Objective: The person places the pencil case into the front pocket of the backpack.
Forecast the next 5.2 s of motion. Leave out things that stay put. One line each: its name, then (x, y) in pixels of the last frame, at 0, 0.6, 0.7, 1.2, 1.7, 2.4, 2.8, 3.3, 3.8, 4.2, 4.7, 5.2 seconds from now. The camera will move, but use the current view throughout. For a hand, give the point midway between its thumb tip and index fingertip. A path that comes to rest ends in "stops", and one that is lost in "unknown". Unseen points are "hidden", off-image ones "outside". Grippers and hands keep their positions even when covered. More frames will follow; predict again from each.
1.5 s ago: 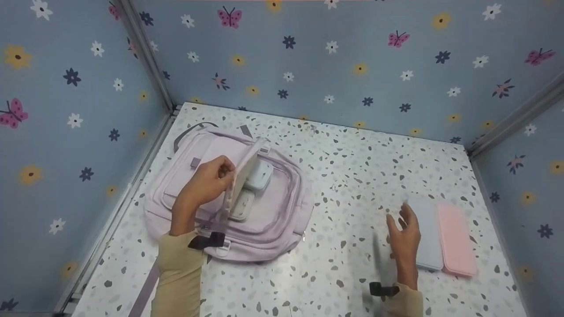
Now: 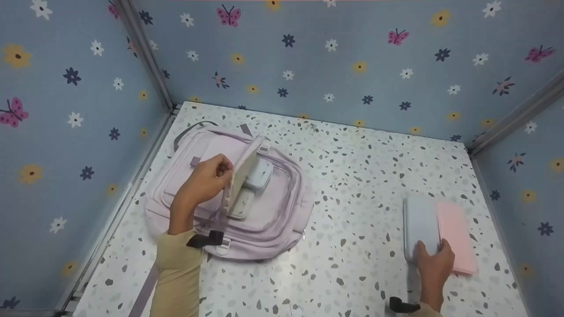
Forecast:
light blue pencil case: (421, 231) (420, 231) (420, 230) (420, 230) (422, 228) (423, 222) (426, 220) (423, 214) (414, 208) (405, 203) (390, 200) (378, 197)
right hand: (427, 237) (412, 244) (412, 244) (414, 244) (417, 241) (418, 236) (421, 234) (420, 229) (414, 225) (407, 221) (395, 218) (384, 216)

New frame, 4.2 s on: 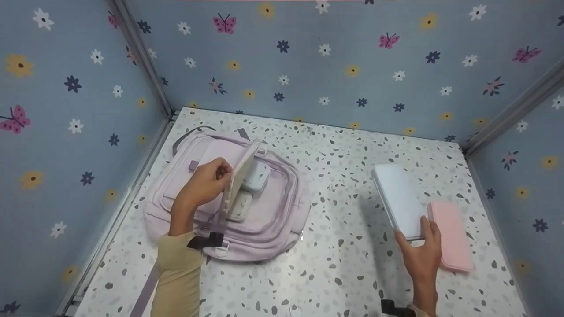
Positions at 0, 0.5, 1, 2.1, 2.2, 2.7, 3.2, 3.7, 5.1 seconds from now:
light blue pencil case: (399, 202) (384, 199) (372, 196) (348, 194) (345, 194) (335, 196) (319, 200) (304, 205) (271, 221)
right hand: (403, 219) (390, 217) (379, 214) (357, 212) (355, 212) (346, 213) (333, 215) (320, 219) (287, 230)

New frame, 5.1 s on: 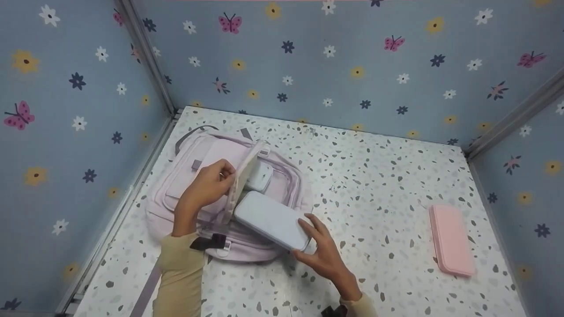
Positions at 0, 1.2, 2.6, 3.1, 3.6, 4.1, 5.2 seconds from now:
light blue pencil case: (274, 222) (259, 209) (251, 204) stops
right hand: (289, 231) (268, 214) (260, 204) (263, 212) (254, 209) (272, 203) (310, 197)

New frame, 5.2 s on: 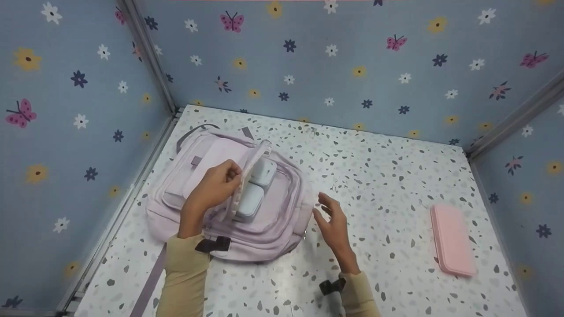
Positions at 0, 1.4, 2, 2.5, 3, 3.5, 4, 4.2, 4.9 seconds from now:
right hand: (311, 197) (362, 208) (378, 213) (396, 218) (414, 226) (435, 233) (453, 239) (456, 240) (453, 248)

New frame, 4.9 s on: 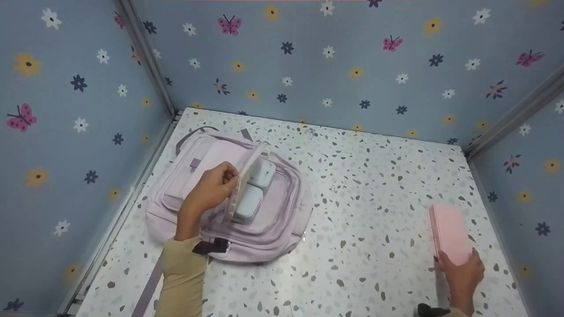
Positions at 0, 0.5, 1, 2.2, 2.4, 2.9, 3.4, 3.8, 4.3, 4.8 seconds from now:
pink pencil case: (451, 238) (451, 238) (451, 238) (458, 225) (456, 222) (450, 214) (434, 207) (423, 198) (410, 191) (390, 187)
right hand: (452, 246) (449, 252) (451, 251) (461, 241) (459, 238) (452, 229) (438, 221) (427, 214) (415, 208) (398, 203)

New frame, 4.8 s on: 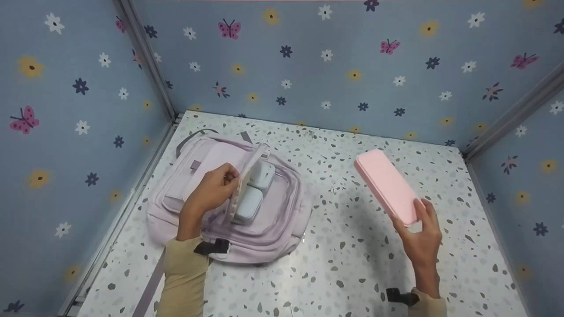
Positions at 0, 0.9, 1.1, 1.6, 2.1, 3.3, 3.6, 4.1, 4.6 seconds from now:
pink pencil case: (389, 188) (358, 187) (349, 189) (327, 193) (308, 195) (286, 201) (282, 199) (280, 196) (279, 193)
left hand: (233, 175) (233, 176) (233, 176) (233, 176) (234, 176) (237, 177) (238, 177) (243, 178) (250, 181)
right hand: (397, 204) (370, 203) (361, 204) (341, 205) (324, 206) (302, 208) (298, 207) (296, 200) (286, 195)

